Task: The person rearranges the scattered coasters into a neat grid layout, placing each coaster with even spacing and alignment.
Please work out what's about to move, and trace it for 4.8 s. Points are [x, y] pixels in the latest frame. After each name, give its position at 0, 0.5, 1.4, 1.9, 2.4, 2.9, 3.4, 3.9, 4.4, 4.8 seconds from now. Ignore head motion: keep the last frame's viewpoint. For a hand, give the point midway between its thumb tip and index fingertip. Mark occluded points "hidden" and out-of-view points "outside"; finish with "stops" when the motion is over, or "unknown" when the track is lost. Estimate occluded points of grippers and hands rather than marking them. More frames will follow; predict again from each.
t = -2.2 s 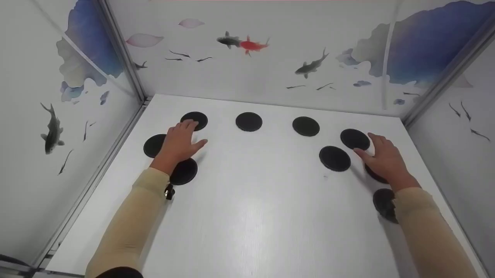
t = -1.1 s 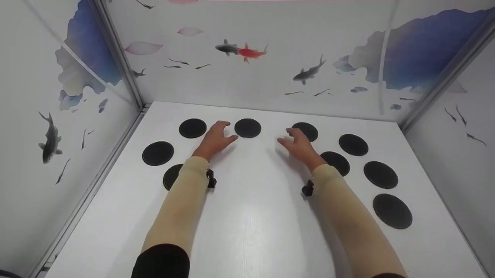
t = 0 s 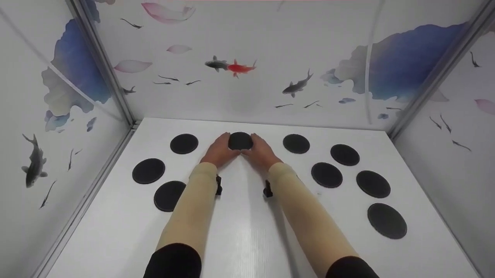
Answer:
round black coaster: [241, 141] [241, 141] [242, 141] [243, 141] [244, 146] [243, 153] [241, 158] [238, 163] stops
left hand: [238, 143] [240, 144] [242, 144] [241, 144] [243, 148] [241, 155] [239, 160] [236, 165] stops
right hand: [251, 143] [249, 144] [251, 143] [254, 144] [256, 148] [254, 155] [253, 161] [250, 165] stops

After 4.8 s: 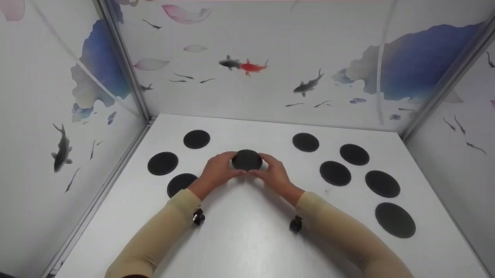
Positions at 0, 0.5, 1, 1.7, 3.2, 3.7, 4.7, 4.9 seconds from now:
left hand: [245, 163] [246, 165] [247, 169] [247, 171] [255, 167] [278, 167] [316, 166] [322, 167]
right hand: [258, 163] [258, 164] [257, 167] [256, 170] [264, 166] [286, 168] [339, 169] [344, 169]

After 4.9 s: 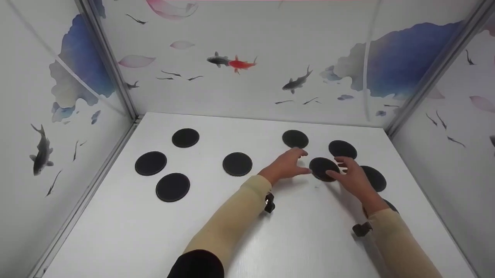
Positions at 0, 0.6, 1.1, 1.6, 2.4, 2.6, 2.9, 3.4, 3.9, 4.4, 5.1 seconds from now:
round black coaster: [324, 169] [324, 169] [325, 169] [326, 169] [325, 168] [325, 169] [326, 169] [324, 167] [320, 166] [313, 164] [302, 162]
left hand: [311, 163] [322, 165] [322, 170] [323, 170] [323, 172] [324, 173] [324, 175] [323, 173] [317, 170] [310, 167] [301, 165]
right hand: [333, 165] [340, 168] [336, 172] [333, 172] [331, 172] [331, 172] [332, 172] [331, 170] [327, 170] [321, 167] [310, 165]

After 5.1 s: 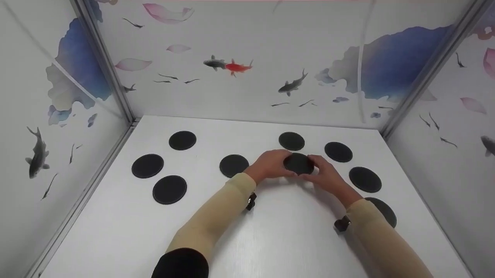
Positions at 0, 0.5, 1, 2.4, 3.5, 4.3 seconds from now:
round black coaster: [299, 164] [290, 165] [281, 164] [265, 163] stops
left hand: [297, 167] [287, 168] [280, 166] [264, 165] [263, 167] [263, 171]
right hand: [306, 167] [298, 167] [289, 166] [274, 165] [272, 167] [271, 170]

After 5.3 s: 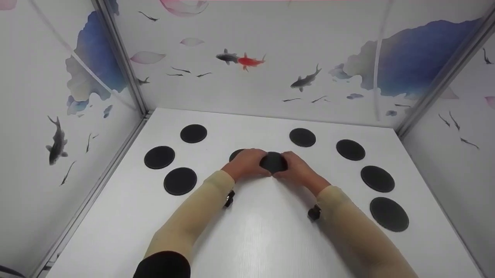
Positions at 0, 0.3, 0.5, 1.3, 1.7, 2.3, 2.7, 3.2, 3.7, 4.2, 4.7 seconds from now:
left hand: [272, 168] [271, 168] [271, 168] [272, 168] [274, 164] [278, 161] [282, 158] [289, 148] [294, 139] [297, 138] [301, 138]
right hand: [279, 167] [280, 167] [279, 168] [280, 168] [282, 167] [289, 163] [295, 159] [305, 152] [311, 142] stops

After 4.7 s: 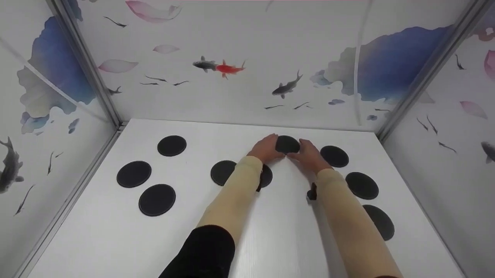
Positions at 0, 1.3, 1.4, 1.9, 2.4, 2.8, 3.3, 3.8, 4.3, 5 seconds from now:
round black coaster: [288, 144] [287, 145] [287, 146] [287, 146] [288, 149] [287, 153] [288, 157] [288, 165] [288, 168] [289, 172]
left hand: [285, 146] [287, 149] [286, 150] [286, 150] [286, 153] [285, 155] [285, 159] [285, 165] [285, 170] [285, 173]
right hand: [298, 148] [294, 149] [294, 150] [295, 149] [298, 151] [297, 156] [298, 160] [298, 167] [299, 170] [299, 174]

